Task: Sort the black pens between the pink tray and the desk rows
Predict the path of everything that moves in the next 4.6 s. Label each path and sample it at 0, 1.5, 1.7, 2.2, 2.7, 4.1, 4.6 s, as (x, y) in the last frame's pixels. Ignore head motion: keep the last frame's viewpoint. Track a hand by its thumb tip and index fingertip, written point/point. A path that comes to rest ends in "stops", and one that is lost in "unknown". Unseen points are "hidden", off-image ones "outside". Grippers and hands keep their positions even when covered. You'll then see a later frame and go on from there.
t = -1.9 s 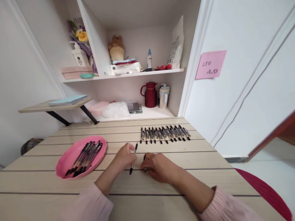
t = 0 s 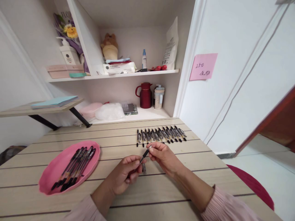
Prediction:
black gel pen: (140, 161) (141, 153) (141, 154) (141, 154) (128, 154) (139, 160) (138, 160)
clear pen cap with black clip: (144, 168) (144, 168) (144, 168) (144, 168) (143, 162) (148, 152) (146, 153)
left hand: (141, 161)/(146, 163) (143, 156)/(144, 154) (143, 156)/(143, 154) (142, 157)/(144, 156) (133, 153)/(132, 153) (142, 163)/(144, 160) (140, 162)/(144, 160)
right hand: (150, 149)/(148, 148) (148, 142)/(147, 140) (148, 142)/(147, 142) (146, 142)/(147, 147) (142, 169)/(142, 154) (146, 152)/(145, 151) (144, 152)/(144, 152)

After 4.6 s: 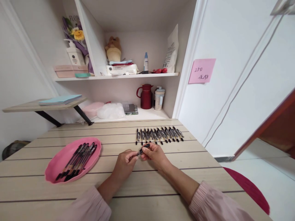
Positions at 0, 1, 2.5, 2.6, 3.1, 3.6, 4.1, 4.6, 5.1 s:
black gel pen: (137, 155) (138, 155) (76, 151) (78, 150) hidden hidden hidden hidden hidden
black gel pen: (178, 133) (178, 133) (178, 133) (178, 133) (178, 133) (178, 131) (149, 139) (141, 148) (147, 150)
left hand: (138, 158)/(142, 156) (138, 158)/(142, 156) (70, 156)/(75, 148) (76, 152)/(78, 146) (135, 147)/(139, 142) (144, 152)/(147, 153) (144, 137)/(145, 137) (144, 142)/(145, 147) (150, 146)/(150, 151)
right hand: (142, 148)/(143, 149) (143, 148)/(143, 146) (140, 152)/(141, 154) (140, 152)/(141, 154) (153, 136)/(151, 138) (182, 138)/(182, 138) (160, 144)/(158, 145) (185, 133)/(185, 130) (173, 132)/(171, 132)

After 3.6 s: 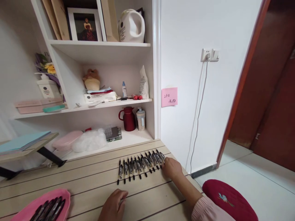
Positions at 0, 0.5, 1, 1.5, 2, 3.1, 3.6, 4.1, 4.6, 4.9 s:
black gel pen: (161, 158) (131, 178) (122, 195) (129, 196) (132, 193) (132, 195) (131, 191) (131, 191) (131, 192) (130, 193)
left hand: (126, 201)/(130, 199) (124, 180)/(127, 176) (124, 187)/(127, 191) (131, 192)/(133, 197) (134, 194)/(137, 200) (135, 195)/(137, 199) (135, 192)/(136, 196) (135, 191)/(136, 194) (134, 191)/(136, 190) (133, 191)/(135, 189)
right hand: (166, 167)/(166, 165) (142, 185)/(141, 186) (168, 159)/(167, 155) (156, 163)/(154, 163) (136, 176)/(136, 176) (135, 179)/(134, 180) (133, 179)/(135, 178) (133, 178)/(135, 178) (135, 172)/(135, 174) (159, 153)/(160, 150)

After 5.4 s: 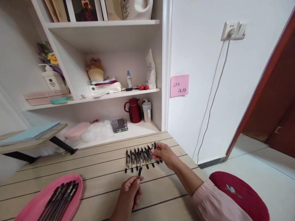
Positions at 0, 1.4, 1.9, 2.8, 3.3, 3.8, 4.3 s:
black gel pen: (138, 181) (112, 173) (44, 211) hidden hidden hidden hidden
clear pen cap with black clip: (154, 146) (116, 164) hidden hidden hidden hidden hidden
black gel pen: hidden hidden hidden (163, 149) (128, 176) (132, 178) (139, 178)
left hand: (140, 179)/(143, 178) (112, 174)/(113, 167) (44, 210)/(43, 202) (132, 178)/(134, 175) (130, 172)/(130, 173) (133, 174)/(137, 179) (140, 178)/(142, 184)
right hand: (154, 150)/(155, 150) (143, 162)/(143, 162) (153, 148)/(154, 151) (170, 153)/(170, 153) (141, 174)/(143, 175) (169, 153)/(168, 149) (154, 152)/(154, 152)

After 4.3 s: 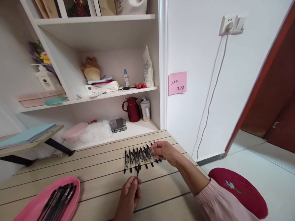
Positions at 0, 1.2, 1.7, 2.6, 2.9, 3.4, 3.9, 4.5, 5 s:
clear pen cap with black clip: (164, 147) (164, 147) (164, 147) (164, 147) (164, 147) (164, 145) (157, 142) (137, 161) (135, 165)
left hand: (138, 178)/(141, 184) (138, 180)/(139, 183) (139, 178)/(140, 183) (138, 178)/(140, 183) (138, 178)/(140, 183) (139, 178)/(141, 183) (138, 177)/(140, 182) (137, 174)/(139, 176) (136, 177)/(138, 180)
right hand: (153, 151)/(152, 151) (137, 162)/(141, 164) (137, 163)/(138, 164) (138, 163)/(138, 163) (137, 162)/(137, 164) (165, 146)/(166, 144) (156, 145)/(156, 144) (137, 158)/(138, 159) (134, 165)/(135, 166)

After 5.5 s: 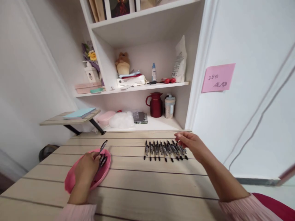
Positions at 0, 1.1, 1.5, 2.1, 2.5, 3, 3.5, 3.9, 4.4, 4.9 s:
black gel pen: (183, 150) (181, 148) (168, 143) (151, 158) (157, 160) (159, 161) (159, 161) (159, 161) stops
left hand: (99, 156)/(100, 155) (154, 169)/(156, 165) (155, 155)/(156, 152) (152, 158)/(155, 162) (159, 162)/(161, 168) (161, 163)/(162, 169) (162, 164)/(162, 170) (161, 164)/(162, 169) (160, 164)/(160, 169) (159, 163)/(160, 168)
right hand: (177, 134)/(175, 137) (188, 156)/(187, 156) (174, 151)/(174, 156) (187, 150)/(187, 146) (184, 145)/(182, 144) (164, 143)/(165, 143) (164, 143)/(165, 144) (164, 144)/(165, 145) (160, 147)/(163, 150) (161, 148)/(162, 148)

